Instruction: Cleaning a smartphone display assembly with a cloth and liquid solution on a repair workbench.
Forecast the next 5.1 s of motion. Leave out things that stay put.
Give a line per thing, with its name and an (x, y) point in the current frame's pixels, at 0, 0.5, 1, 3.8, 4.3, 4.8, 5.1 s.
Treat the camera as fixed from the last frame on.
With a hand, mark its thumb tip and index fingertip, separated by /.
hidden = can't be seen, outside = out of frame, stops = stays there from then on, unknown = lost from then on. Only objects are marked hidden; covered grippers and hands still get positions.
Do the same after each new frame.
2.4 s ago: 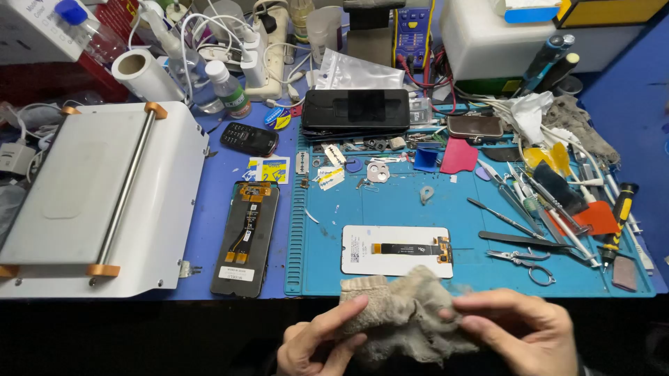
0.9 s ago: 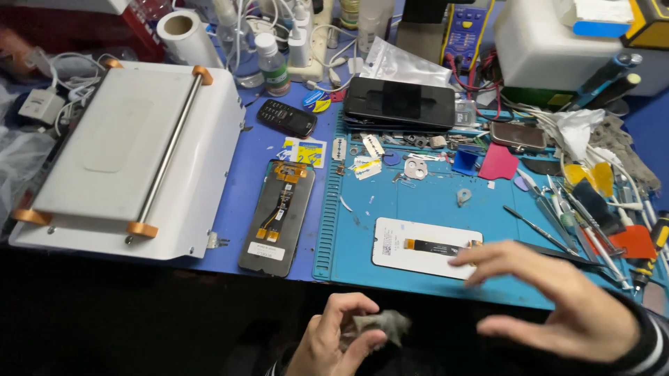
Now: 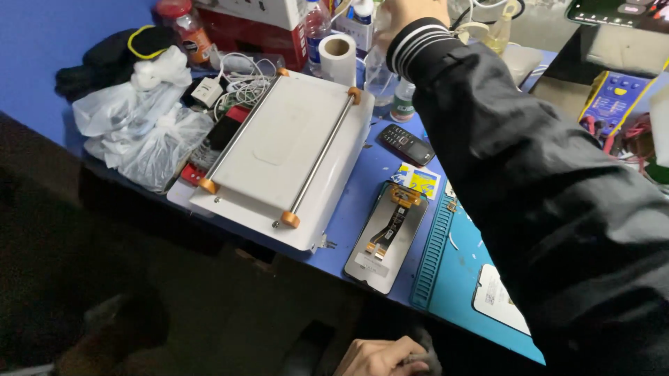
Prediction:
grey cleaning cloth: (420, 350) (429, 358) outside outside (388, 369) outside outside
clear spray bottle: (382, 69) (518, 194) outside hidden (334, 71) (373, 100) (373, 100)
left hand: (427, 363)/(418, 356) outside/(423, 352) outside (361, 353)/(372, 362) (376, 359)/(381, 357) outside outside

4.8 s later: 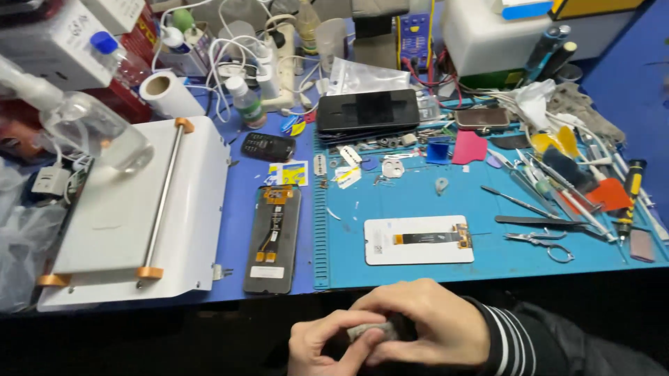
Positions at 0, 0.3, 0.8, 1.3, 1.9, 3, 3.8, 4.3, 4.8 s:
grey cleaning cloth: (376, 332) (437, 313) (461, 307) (487, 283) (531, 263) (530, 265) (477, 251) (434, 260) (438, 249)
white-backed phone display assembly: (418, 240) (418, 240) (418, 240) (418, 240) (418, 240) (421, 278) (412, 280) stops
left hand: (377, 330)/(378, 320) (426, 287)/(420, 292) (443, 272)/(434, 271) (479, 305)/(472, 296) (475, 314)/(464, 303) (460, 305)/(434, 255) (433, 270)/(435, 256) (422, 269)/(426, 268) (423, 266)/(426, 266)
right hand: (370, 359)/(352, 320) (433, 309)/(443, 312) (458, 307)/(469, 308) (484, 281)/(479, 280) (516, 261)/(519, 255) (517, 269)/(516, 251) (483, 258)/(460, 256) (468, 267)/(424, 261) (450, 248)/(427, 255)

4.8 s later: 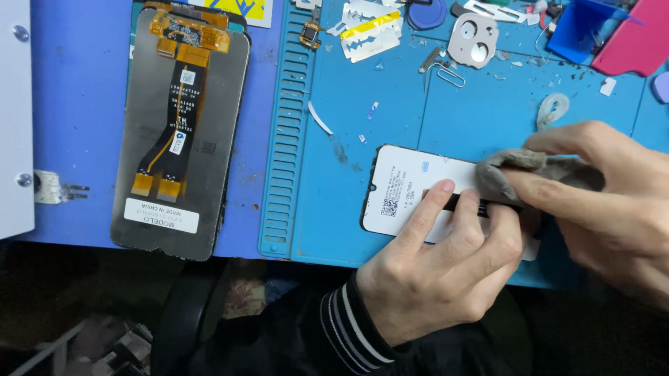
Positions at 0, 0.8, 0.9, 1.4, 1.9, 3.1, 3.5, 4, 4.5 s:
grey cleaning cloth: (528, 172) (522, 175) (526, 173) (491, 163) (490, 163) (508, 160) (492, 159) (541, 163) (499, 171)
white-backed phone display assembly: (452, 203) (453, 203) (453, 202) (449, 199) (448, 200) (458, 203) (451, 203) (457, 205) (465, 211)
left hand: (516, 233)/(508, 216) (517, 233)/(503, 218) (518, 232)/(500, 218) (507, 244)/(502, 222) (505, 247)/(515, 213) (503, 246)/(516, 214) (503, 248)/(508, 220) (512, 250)/(523, 207) (513, 253)/(522, 220)
right hand: (552, 181)/(499, 175) (557, 176)/(493, 172) (556, 174)/(491, 169) (528, 192)/(472, 169) (545, 182)/(472, 166) (514, 168)/(472, 160) (506, 168)/(469, 158) (537, 165)/(500, 172) (536, 181)/(473, 182)

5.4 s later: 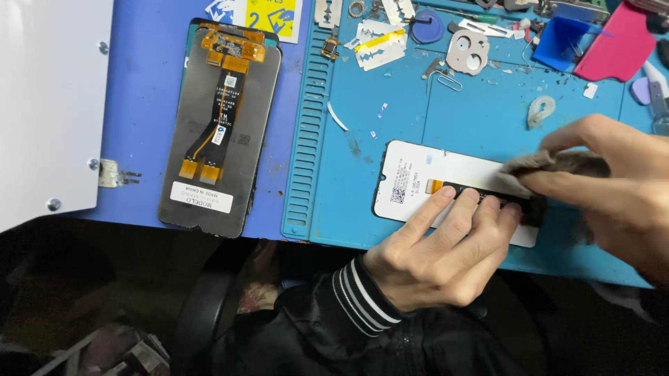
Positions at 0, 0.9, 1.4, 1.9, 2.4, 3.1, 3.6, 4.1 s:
grey cleaning cloth: (549, 167) (572, 156) (631, 204) outside outside (607, 219) (510, 186) (497, 196)
white-backed phone display assembly: (459, 193) (464, 192) (448, 196) (479, 238) (483, 226) (436, 209) (432, 230) (431, 235)
left hand: (503, 232)/(513, 207) (535, 289)/(517, 214) (555, 197)/(552, 197) (586, 267)/(626, 237) (601, 317)/(574, 314) (468, 280)/(483, 261) (453, 285)/(471, 260) (440, 297)/(470, 265)
right hand: (576, 168)/(516, 179) (574, 179)/(539, 157) unknown

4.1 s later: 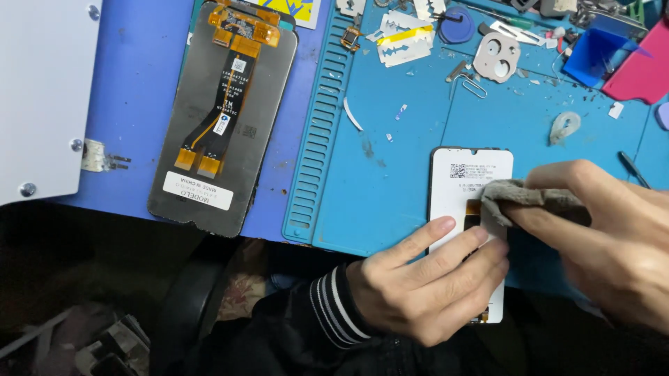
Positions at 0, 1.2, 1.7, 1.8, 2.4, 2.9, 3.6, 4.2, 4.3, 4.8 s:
grey cleaning cloth: (525, 201) (519, 245) (611, 213) (611, 217) (604, 224) (510, 198) (484, 204) (507, 202) (472, 194) (485, 191)
left hand: (483, 294)/(505, 265) (477, 297)/(490, 285) (513, 362)/(507, 192) (504, 323)/(522, 196) (492, 273)/(537, 205) (500, 314)/(524, 281) (483, 296)/(499, 275) stops
right hand: (564, 216)/(504, 210) (556, 268)/(503, 252) (587, 241)/(578, 210) (591, 253)/(588, 210) (579, 256)/(580, 218) (556, 221)/(504, 200) (531, 228)/(495, 217) (534, 236)/(496, 217) (515, 224)/(488, 214) (519, 205)/(496, 210)

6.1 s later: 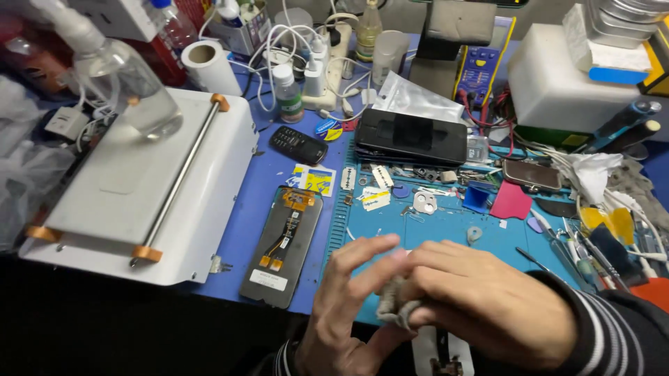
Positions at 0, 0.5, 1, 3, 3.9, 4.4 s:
grey cleaning cloth: (399, 303) outside outside outside (225, 372) outside
clear spray bottle: (125, 84) (125, 84) (72, 215) (315, 56) (340, 65) hidden
left hand: (403, 322)/(393, 258) (270, 366)/(270, 365) outside (194, 362)/(223, 353) (206, 353)/(227, 348) (211, 357)/(235, 351)
right hand: (417, 308)/(414, 310) (187, 131)/(200, 63) (45, 160)/(89, 167) (337, 15)/(333, 13) (337, 63)/(340, 48) unknown

